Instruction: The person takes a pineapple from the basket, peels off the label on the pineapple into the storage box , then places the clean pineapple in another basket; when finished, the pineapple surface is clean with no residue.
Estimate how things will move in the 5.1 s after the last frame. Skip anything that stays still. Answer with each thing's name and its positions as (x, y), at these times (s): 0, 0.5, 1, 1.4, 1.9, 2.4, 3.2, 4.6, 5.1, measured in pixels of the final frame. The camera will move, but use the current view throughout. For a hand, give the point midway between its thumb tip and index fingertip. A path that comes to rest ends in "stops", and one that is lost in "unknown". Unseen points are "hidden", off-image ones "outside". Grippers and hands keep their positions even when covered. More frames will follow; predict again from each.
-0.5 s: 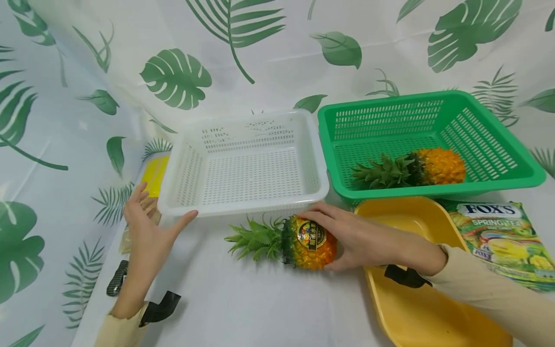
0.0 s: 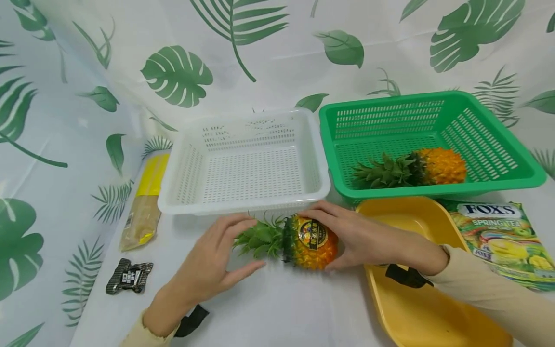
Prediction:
round black and gold label sticker: (313, 233) (313, 233) (313, 233) (313, 233) (313, 233) (304, 229) hidden (413, 255) (421, 265)
left hand: (268, 238) (286, 236) (283, 239) stops
right hand: (319, 241) (318, 239) (325, 229) (313, 222) (305, 235) (306, 236) (310, 236) (416, 250) (417, 259)

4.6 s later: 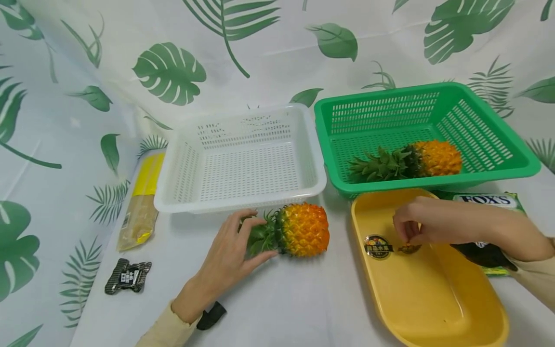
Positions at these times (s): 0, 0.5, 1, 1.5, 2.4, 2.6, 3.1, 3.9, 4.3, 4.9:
pineapple with green crown: (289, 231) (288, 231) (288, 231) (288, 231) (289, 232) (288, 233) (288, 235) (286, 241) stops
round black and gold label sticker: (409, 248) (417, 258) stops
right hand: (413, 242) (414, 252) (412, 251) (417, 245) (388, 245) (357, 234) (317, 232) (303, 242) (304, 243) (307, 245)

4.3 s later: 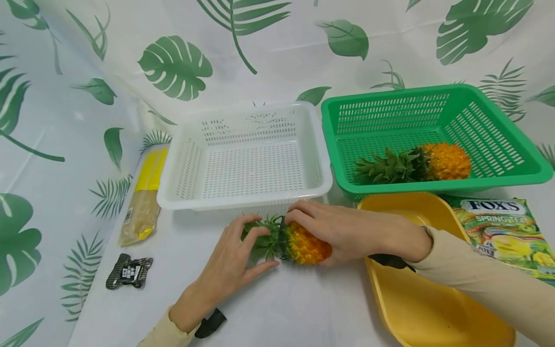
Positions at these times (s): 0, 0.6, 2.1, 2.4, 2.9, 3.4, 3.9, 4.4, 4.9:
pineapple with green crown: (290, 242) (292, 244) (419, 131) (427, 105) (427, 111) (422, 116) (414, 122) (411, 126) (409, 126)
left hand: (283, 249) (286, 252) (360, 218) (367, 198) (374, 181) (368, 173) stops
right hand: (308, 244) (312, 247) (448, 136) (456, 112) (454, 117) (448, 123) (439, 128) (437, 129) (435, 129)

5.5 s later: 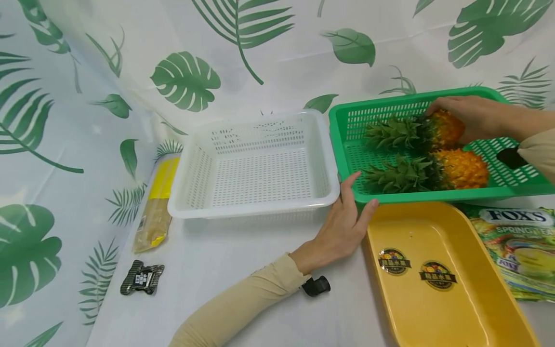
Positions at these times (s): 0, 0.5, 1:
right hand: (449, 133) (449, 126) (429, 118)

